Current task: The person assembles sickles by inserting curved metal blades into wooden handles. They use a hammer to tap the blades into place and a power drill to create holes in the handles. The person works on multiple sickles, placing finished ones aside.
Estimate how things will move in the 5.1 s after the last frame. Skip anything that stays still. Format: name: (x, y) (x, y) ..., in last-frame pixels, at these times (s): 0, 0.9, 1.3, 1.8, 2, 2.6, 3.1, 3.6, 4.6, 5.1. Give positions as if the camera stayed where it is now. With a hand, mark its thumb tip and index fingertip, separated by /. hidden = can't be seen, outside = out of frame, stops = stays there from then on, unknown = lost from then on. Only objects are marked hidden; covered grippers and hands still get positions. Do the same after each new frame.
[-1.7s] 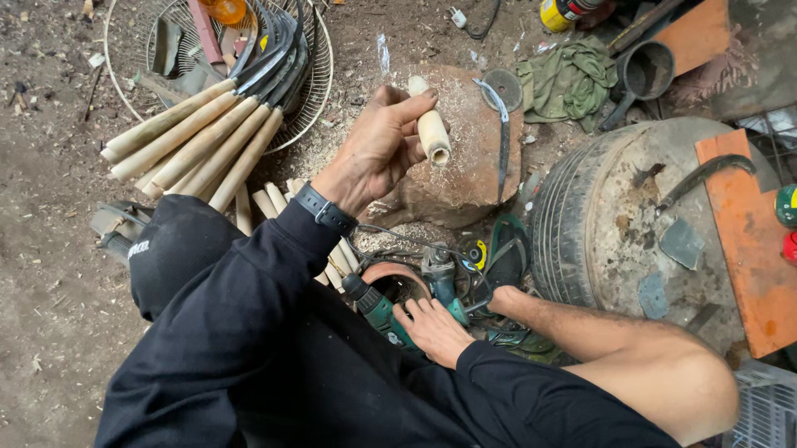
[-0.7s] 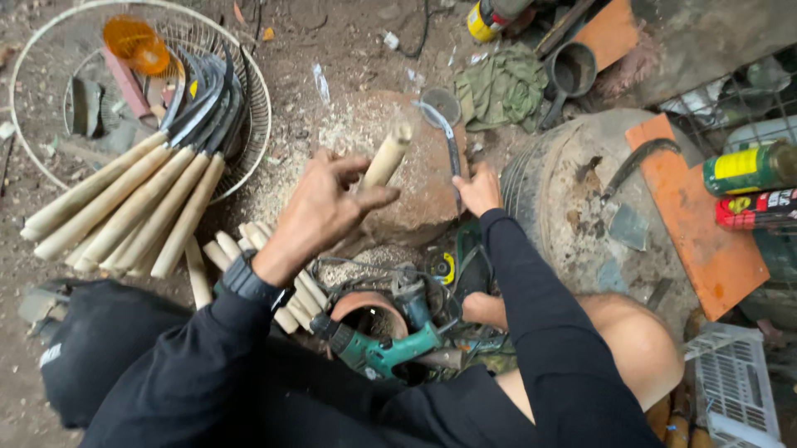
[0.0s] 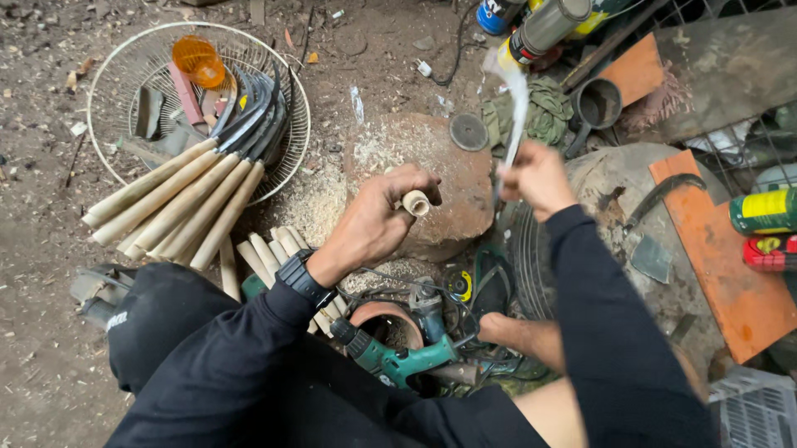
pale wooden sickle handle: (408, 203) (392, 213) (388, 222) (408, 209) (435, 180) (452, 176) (451, 179) (430, 189) (410, 225) (396, 234)
curved metal sickle blade: (518, 109) (648, 120) (626, 122) (603, 83) (607, 70) (574, 79) (545, 84) (493, 46) (330, 30) (323, 35)
left hand: (411, 211)/(432, 203) (425, 222)/(427, 205) (436, 222)/(429, 215) (456, 194)/(447, 199) (470, 176)/(466, 174) (489, 172)/(478, 171) (473, 181)/(466, 175) (475, 152)/(468, 136) (337, 55)/(378, 77) (349, 50)/(361, 54)
right hand: (502, 171)/(503, 161) (519, 172)/(528, 158) (497, 186)/(508, 174) (489, 159)/(495, 150) (500, 141)/(508, 133) (500, 132)/(506, 131) (485, 156)/(489, 150) (508, 140)/(507, 132) (404, 252)/(400, 241) (381, 269)/(385, 253)

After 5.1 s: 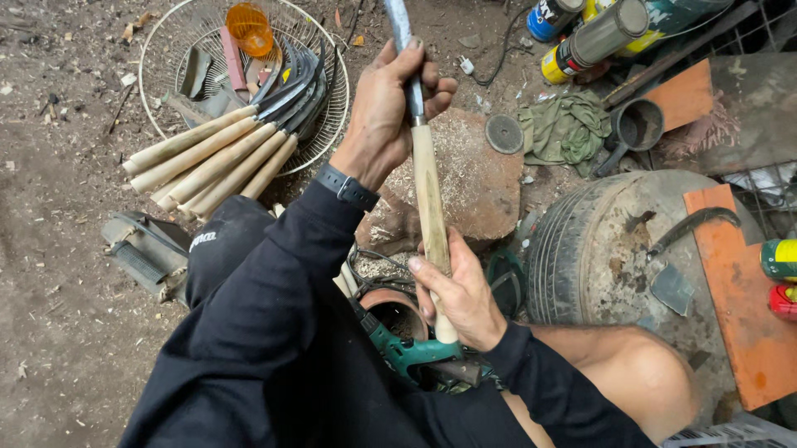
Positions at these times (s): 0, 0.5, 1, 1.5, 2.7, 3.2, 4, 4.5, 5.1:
pale wooden sickle handle: (432, 228) (458, 233) (454, 195) (450, 164) (447, 194) (431, 192) (426, 199) (459, 234) (437, 214)
curved metal sickle blade: (400, 25) (485, 88) (568, 115) (429, 67) (410, 15) (403, 27) (407, 37) (462, 70) (424, 75)
left hand: (414, 45)/(424, 49) (499, 157)/(505, 136) (530, 178)/(522, 159) (440, 61)/(435, 71) (388, 36)/(417, 63) (407, 50)/(415, 52) (383, 43)/(422, 62) (466, 117)/(463, 112) (421, 74)/(424, 71)
right hand: (414, 260)/(418, 245) (439, 221)/(448, 214) (468, 190)/(477, 175) (449, 215)/(461, 184) (486, 210)/(424, 227) (458, 228)/(409, 237) (448, 246)/(418, 232) (482, 206)/(434, 217) (428, 256)/(413, 248)

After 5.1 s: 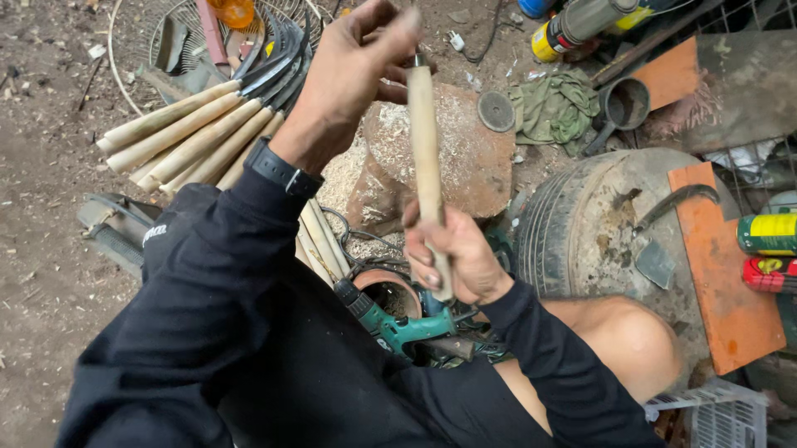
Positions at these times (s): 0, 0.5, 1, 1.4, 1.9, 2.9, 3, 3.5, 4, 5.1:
pale wooden sickle handle: (428, 182) (402, 205) (404, 203) (402, 198) (405, 208) (401, 209) (399, 208) (394, 213) (414, 221) (426, 210)
curved metal sickle blade: (413, 31) (341, 34) (343, 16) (341, 31) (336, 34) (336, 36) (334, 36) (329, 27) (377, 42) (443, 62)
left hand: (411, 28)/(413, 27) outside outside outside/(309, 2) outside/(298, 3) outside/(312, 12) outside/(311, 13) outside/(314, 8) outside/(400, 12) (476, 103)/(455, 113)
right hand: (419, 224)/(404, 218) (391, 241)/(390, 230) (395, 245)/(407, 237) (406, 225)/(389, 221) (409, 271)/(401, 265) (382, 245)/(389, 235) (382, 247)/(387, 232) (436, 199)/(372, 212) (400, 238)/(397, 237) (395, 194)/(402, 194)

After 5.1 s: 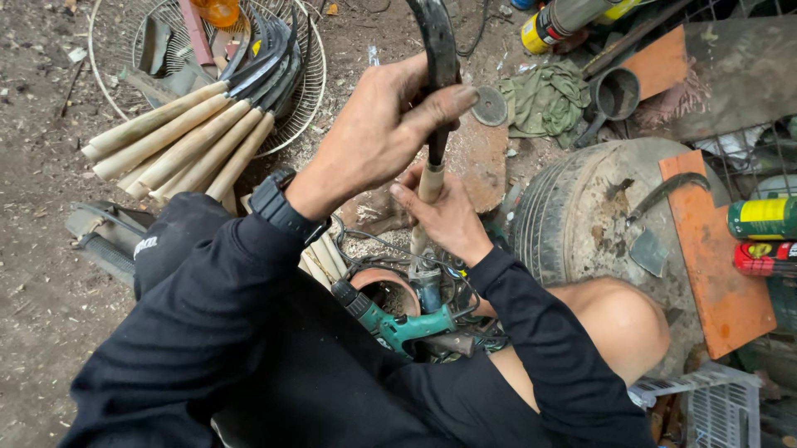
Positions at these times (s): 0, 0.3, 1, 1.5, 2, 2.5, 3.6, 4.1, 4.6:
pale wooden sickle handle: (426, 205) (427, 205) (441, 221) (445, 227) (428, 221) (429, 205) (432, 228) (422, 209) (416, 200)
curved metal sickle blade: (441, 56) (443, 60) outside (393, 4) (397, 19) (433, 20) (434, 38) (396, 31) (390, 28)
left hand: (474, 97)/(453, 107) (470, 112)/(444, 120) outside/(391, 9) outside/(401, 18) (400, 11)/(402, 24) (442, 36)/(444, 34) (455, 71)/(453, 78) (401, 11)/(402, 24) (398, 2)/(395, 17)
right hand: (395, 190)/(401, 190) (397, 191)/(406, 190) (437, 186)/(402, 170) (441, 183)/(406, 167) (396, 206)/(403, 188) (400, 177)/(412, 178) (400, 214)/(410, 211) (435, 193)/(386, 194) (411, 197)/(396, 200)

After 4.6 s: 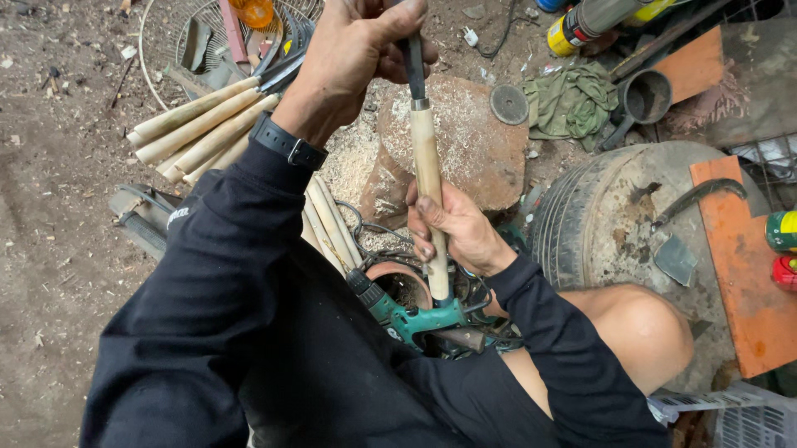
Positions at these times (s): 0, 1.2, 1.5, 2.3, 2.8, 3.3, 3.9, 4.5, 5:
pale wooden sickle handle: (431, 203) (450, 206) (470, 213) (458, 180) (453, 166) (475, 176) (491, 174) (490, 171) (475, 161)
curved metal sickle blade: (410, 31) (476, 56) (492, 88) (618, 110) (542, 60) outside outside outside outside
left hand: (418, 6)/(415, 20) (485, 130)/(488, 125) (510, 187)/(512, 184) (567, 172)/(536, 151) (533, 117)/(528, 112) outside/(439, 0) (459, 93)/(463, 89) (460, 88)/(464, 85) (454, 94)/(469, 65)
right hand: (426, 199)/(411, 202) (431, 218)/(435, 196) (432, 219)/(431, 190) (475, 176)/(473, 168) (451, 146)/(455, 144) (447, 165)/(451, 158) (529, 103)/(467, 138) (510, 113)/(461, 135) (448, 170)/(483, 127)

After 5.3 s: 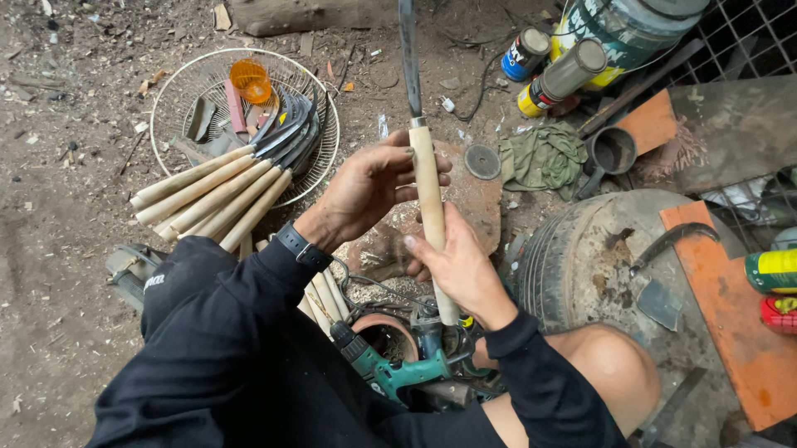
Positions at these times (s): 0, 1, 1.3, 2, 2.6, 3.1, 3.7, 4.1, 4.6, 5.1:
pale wooden sickle handle: (435, 224) (420, 234) (417, 261) (404, 265) (414, 259) (413, 258) (414, 249) (402, 254) (407, 248) (396, 246)
curved metal sickle blade: (407, 35) (372, 65) (349, 73) (345, 87) (358, 104) (353, 89) (358, 84) (350, 87) (344, 95) (339, 91)
left hand: (407, 149)/(428, 138) (372, 87)/(395, 92) (347, 76)/(374, 97) (341, 72)/(364, 94) (356, 82)/(364, 98) (358, 88)/(371, 98) (327, 81)/(357, 106) (338, 82)/(360, 84) (347, 78)/(357, 86) (344, 79)/(357, 86)
right hand: (409, 238)/(419, 216) (396, 259)/(408, 231) (393, 275)/(389, 269) (426, 242)/(386, 246) (432, 232)/(389, 258) (430, 235)/(392, 260) (418, 223)/(387, 230) (382, 252)/(383, 231) (400, 235)/(394, 229) (399, 235)/(381, 233)

